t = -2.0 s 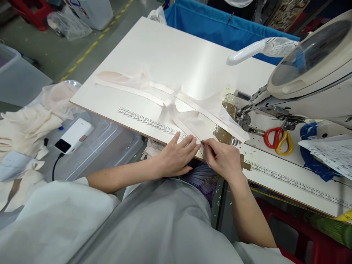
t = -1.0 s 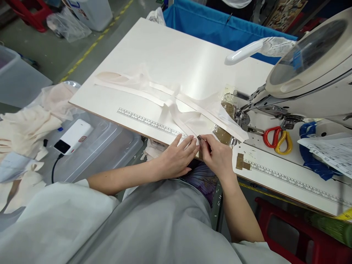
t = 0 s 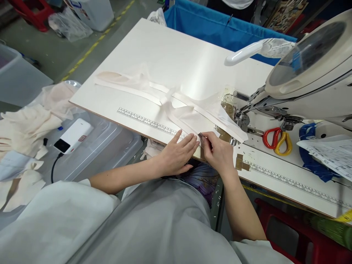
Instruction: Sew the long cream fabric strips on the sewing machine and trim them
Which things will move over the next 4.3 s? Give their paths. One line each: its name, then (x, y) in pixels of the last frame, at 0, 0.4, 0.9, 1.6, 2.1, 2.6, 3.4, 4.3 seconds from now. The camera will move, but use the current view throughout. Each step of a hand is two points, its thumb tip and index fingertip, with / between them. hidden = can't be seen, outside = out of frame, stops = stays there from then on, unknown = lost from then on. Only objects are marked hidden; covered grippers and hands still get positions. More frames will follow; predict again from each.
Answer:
small grey metal blade: (200, 136) (198, 135) (208, 142) (204, 142) (211, 150) (209, 146) (218, 153) (216, 156)
left hand: (192, 165)/(199, 144) (191, 165)/(199, 143) (192, 166)/(199, 144) (195, 166)/(203, 146) (197, 169)/(206, 149) (196, 170)/(208, 151) (197, 171)/(207, 152) (199, 174)/(210, 154)
right hand: (204, 138)/(201, 136) (202, 137)/(198, 136) (213, 146)/(209, 144) (210, 145)/(206, 146) (216, 152)/(212, 151) (213, 148)/(209, 148) (221, 156)/(217, 155) (220, 159)/(216, 159)

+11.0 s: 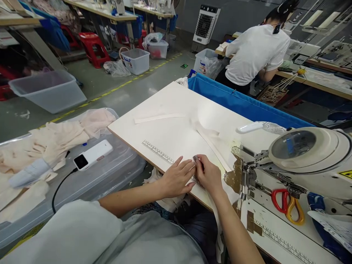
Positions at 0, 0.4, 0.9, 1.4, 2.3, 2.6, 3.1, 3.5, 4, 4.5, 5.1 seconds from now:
cream mesh fabric piece with long strips: (201, 145) (199, 145) (201, 149) (200, 150) (201, 151) (202, 152) (203, 153) (202, 153) (203, 155) (202, 155) (203, 158)
small grey metal blade: (195, 158) (194, 158) (201, 163) (197, 163) (201, 171) (208, 182) (206, 178) (208, 183) (212, 186) (208, 183) (220, 199)
left hand: (195, 183)/(197, 168) (195, 184)/(196, 169) (194, 185)/(197, 169) (193, 187)/(197, 170) (192, 197)/(201, 177) (194, 199)/(200, 177) (194, 205)/(204, 184) (196, 206)/(204, 184) (195, 213)/(206, 190) stops
right hand: (198, 161)/(195, 160) (197, 161)/(193, 160) (204, 167)/(200, 166) (200, 167)/(197, 167) (205, 174)/(201, 173) (212, 186)/(208, 185) (210, 182)/(206, 180) (213, 188)/(209, 190) (216, 193)/(211, 190) (212, 188)/(208, 186) (224, 205)/(220, 204)

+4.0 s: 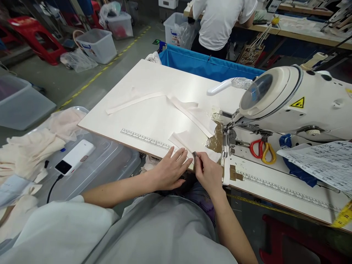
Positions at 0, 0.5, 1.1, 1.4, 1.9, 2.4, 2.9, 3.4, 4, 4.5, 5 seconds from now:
small grey metal blade: (194, 154) (191, 153) (203, 162) (198, 159) (202, 166) (202, 165) (205, 169) (200, 159) (204, 167) (193, 150) (189, 148)
left hand: (185, 180)/(191, 159) (185, 180)/(191, 159) (186, 180)/(192, 160) (187, 184)/(194, 164) (187, 183)/(196, 164) (188, 187)/(198, 169) (191, 187)/(198, 165) (186, 183)/(196, 162) (187, 179)/(195, 160) (182, 176)/(190, 154) (182, 175)/(190, 154)
right hand: (198, 158)/(195, 157) (195, 155)/(192, 155) (206, 166)/(204, 166) (202, 163)/(198, 162) (205, 169)/(202, 172) (205, 168)/(202, 167) (209, 171)/(206, 174) (204, 163)/(200, 159) (208, 168)/(205, 167) (197, 153)/(193, 150) (193, 152)/(191, 152)

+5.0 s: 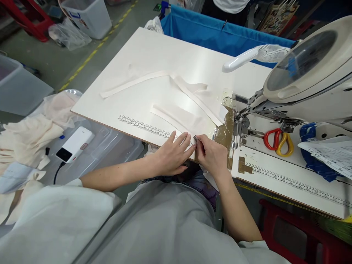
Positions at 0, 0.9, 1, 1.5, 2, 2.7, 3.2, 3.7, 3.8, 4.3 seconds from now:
cream mesh fabric piece with long strips: (181, 112) (183, 113) (183, 113) (184, 114) (183, 115) (176, 108) (176, 109) (174, 107) stops
small grey metal blade: (195, 138) (202, 147) (205, 151) (207, 154) (214, 163) (206, 156) (185, 171) (248, 167) (247, 161) (193, 130)
left hand: (186, 166)/(196, 145) (189, 171)/(200, 151) (189, 171)/(200, 151) (190, 176)/(203, 158) (191, 176)/(202, 156) (184, 165)/(195, 143) (183, 165)/(194, 144) (188, 160)/(194, 140) (189, 160)/(194, 141) (188, 164)/(195, 143)
right hand: (200, 142)/(196, 142) (206, 151)/(203, 151) (209, 156)/(206, 156) (211, 158)/(207, 156) (220, 166)/(215, 164) (203, 163)/(202, 155) (190, 174)/(187, 176) (256, 174)/(252, 173) (251, 164)/(248, 163) (197, 131)/(194, 130)

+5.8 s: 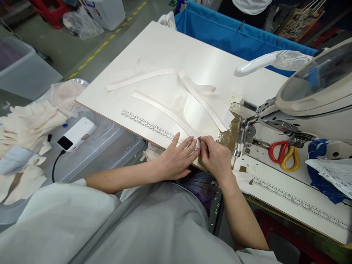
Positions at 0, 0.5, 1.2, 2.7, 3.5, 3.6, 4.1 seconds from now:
small grey metal blade: (200, 139) (213, 148) (209, 154) (215, 154) (205, 148) (207, 151) (216, 155)
left hand: (190, 170)/(199, 149) (193, 172)/(201, 151) (192, 177)/(205, 156) (193, 176)/(202, 156) (193, 181)/(204, 159) (194, 181)/(205, 159) (197, 177)/(206, 157)
right hand: (204, 142)/(200, 142) (217, 153)/(214, 150) (212, 156)/(209, 157) (216, 159)/(214, 157) (209, 152)/(205, 152) (211, 156)/(207, 157) (219, 159)/(216, 157)

